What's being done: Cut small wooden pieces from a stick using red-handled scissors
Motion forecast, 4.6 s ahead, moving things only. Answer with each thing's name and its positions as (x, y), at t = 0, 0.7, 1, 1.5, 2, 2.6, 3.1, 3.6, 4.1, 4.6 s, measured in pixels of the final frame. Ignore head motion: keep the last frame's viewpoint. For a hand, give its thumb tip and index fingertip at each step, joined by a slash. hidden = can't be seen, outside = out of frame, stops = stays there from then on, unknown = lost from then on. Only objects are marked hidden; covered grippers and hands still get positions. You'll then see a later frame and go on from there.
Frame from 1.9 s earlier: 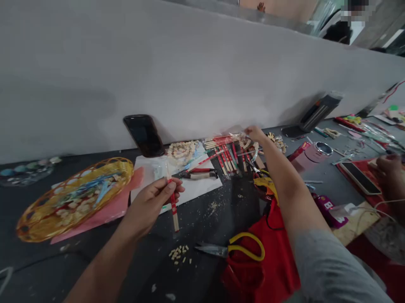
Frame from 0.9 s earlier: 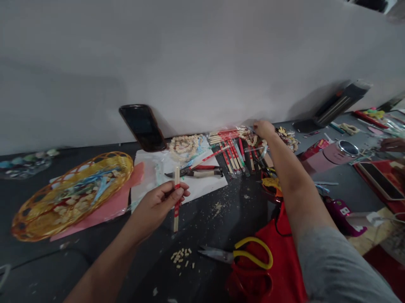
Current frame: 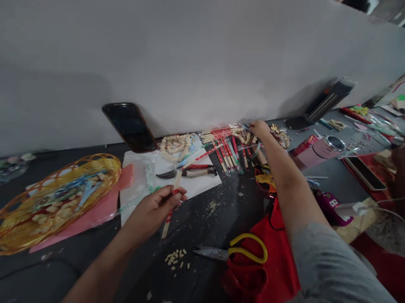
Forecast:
red and yellow handled scissors: (232, 256) (232, 256) (232, 256) (232, 256) (232, 256) (235, 250) (191, 250) (196, 252) (197, 252) (212, 221)
red and clear chopstick wrapper: (172, 204) (164, 213) (152, 226) (159, 283) outside outside (129, 295) (134, 277) (133, 280) (150, 260)
left hand: (186, 194)/(186, 193) (176, 203)/(178, 199) (166, 207)/(172, 199) (196, 272)/(193, 247) (197, 291)/(190, 277) (161, 265)/(161, 256) (148, 265)/(145, 259) (161, 267)/(159, 257) (160, 276)/(160, 261) (176, 262)/(171, 259)
right hand: (249, 129)/(250, 128) (246, 124)/(249, 121) (253, 110)/(249, 109) (205, 252)/(201, 241) (206, 269)/(193, 266) (246, 261)/(237, 244) (190, 281)/(181, 242) (194, 280)/(184, 244) (195, 278)/(186, 247) (207, 237)/(208, 212)

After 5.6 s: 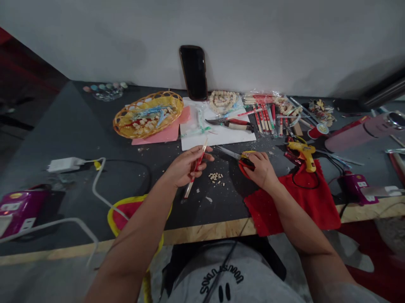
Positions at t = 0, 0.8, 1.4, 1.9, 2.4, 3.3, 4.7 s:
red and clear chopstick wrapper: (196, 168) (229, 179) (242, 173) (235, 177) (170, 146) hidden hidden
wooden chopstick: hidden hidden (249, 163) (240, 169) (268, 150) (243, 165) hidden
wooden chopstick: hidden hidden (253, 165) (243, 171) (269, 152) (244, 167) (203, 151)
left hand: (206, 151)/(210, 150) (238, 183)/(236, 179) (239, 175)/(236, 180) (234, 178)/(233, 182) (168, 154)/(171, 151) (206, 153)/(209, 150) (198, 136)/(200, 137)
right hand: (245, 165)/(242, 156) (244, 168)/(241, 168) (251, 166)/(245, 167) (253, 162)/(243, 165) (299, 137)/(291, 143) (263, 150)/(259, 151) (253, 167)/(252, 157)

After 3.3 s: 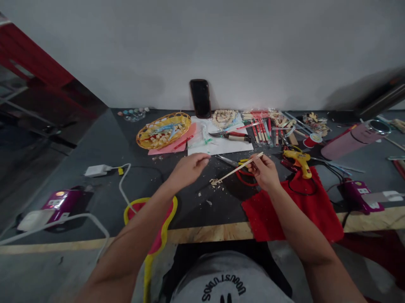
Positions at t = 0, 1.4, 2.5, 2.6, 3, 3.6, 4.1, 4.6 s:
red and yellow handled scissors: (240, 167) (244, 166) (235, 171) (236, 171) (234, 174) stops
wooden chopstick: (238, 169) hidden (202, 169) (203, 170) (205, 172) stops
wooden chopstick: (238, 170) (203, 157) (199, 156) stops
left hand: (207, 160)/(210, 157) (200, 146)/(203, 147) (222, 164)/(226, 163) (222, 164)/(226, 163) (222, 166)/(227, 167) (223, 167)/(227, 169) (223, 169)/(227, 173) (223, 171)/(228, 171)
right hand: (255, 156)/(253, 158) (250, 173)/(249, 164) (230, 185)/(234, 163) (229, 185)/(233, 163) (227, 189)/(230, 165) stops

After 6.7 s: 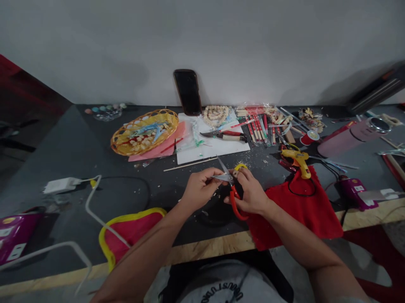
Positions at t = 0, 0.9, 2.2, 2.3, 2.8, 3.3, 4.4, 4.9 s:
red and yellow handled scissors: (232, 183) (232, 183) (232, 185) (232, 184) (233, 187) (238, 172) (257, 196) (263, 198)
wooden chopstick: (197, 188) (196, 188) (196, 188) (196, 187) (196, 189) (191, 180) (183, 176) (177, 176)
left hand: (221, 180)/(226, 181) (219, 177)/(224, 179) (219, 179)/(225, 182) (217, 181)/(225, 183) (219, 181)/(225, 184) (214, 170)/(215, 173) (206, 161)/(208, 158) (204, 161)/(208, 157)
right hand: (223, 200)/(226, 173) (224, 199)/(225, 176) (223, 202)/(225, 180) (223, 201)/(226, 175) (223, 203)/(224, 182) (232, 183)/(235, 165) (263, 195)/(260, 190) (248, 173)/(247, 175)

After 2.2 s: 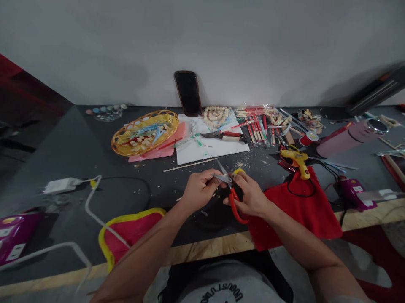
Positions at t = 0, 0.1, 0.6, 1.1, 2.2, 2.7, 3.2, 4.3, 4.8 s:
red and yellow handled scissors: (232, 185) (232, 184) (232, 187) (238, 173) (257, 196) (263, 198) stops
wooden chopstick: (196, 189) (196, 188) (196, 189) (191, 181) (183, 177) (178, 177) (176, 177) (176, 179) (191, 186)
left hand: (219, 179)/(225, 182) (217, 182)/(225, 184) (219, 181)/(225, 184) (214, 170)/(215, 174) (206, 162)/(208, 158) (204, 161)/(208, 158) (204, 161)/(208, 159) (205, 162)/(209, 161) (218, 175)/(221, 174)
right hand: (223, 202)/(225, 180) (223, 201)/(226, 176) (222, 204)/(224, 182) (232, 184)/(235, 166) (263, 195)/(259, 190) (248, 174)/(247, 175) (224, 187)/(221, 188) (226, 179)/(223, 180) (223, 176)/(223, 175)

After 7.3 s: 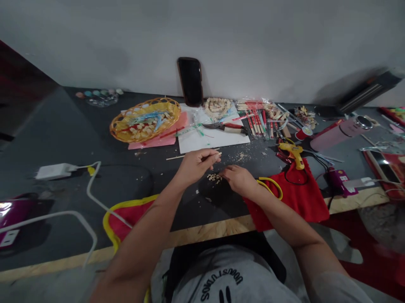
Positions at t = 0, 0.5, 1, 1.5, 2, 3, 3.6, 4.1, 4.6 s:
red and yellow handled scissors: (263, 186) (256, 183) (262, 173) (239, 163) (232, 168) (235, 165) (230, 168) stops
wooden chopstick: (199, 163) (198, 160) (198, 159) (191, 159) (197, 161) (198, 159) (202, 164) stops
left hand: (221, 155)/(221, 157) (218, 153)/(219, 159) (217, 153)/(218, 157) (212, 151)/(213, 155) (219, 159)/(218, 162) (217, 154)/(218, 158) (222, 159)/(223, 164) (222, 158)/(223, 165) (221, 158)/(221, 159)
right hand: (226, 175)/(220, 176) (259, 189)/(259, 184) (263, 182)/(263, 170) (232, 188)/(232, 151) (226, 184)/(227, 158) (226, 179)/(229, 158) (223, 181)/(225, 159) stops

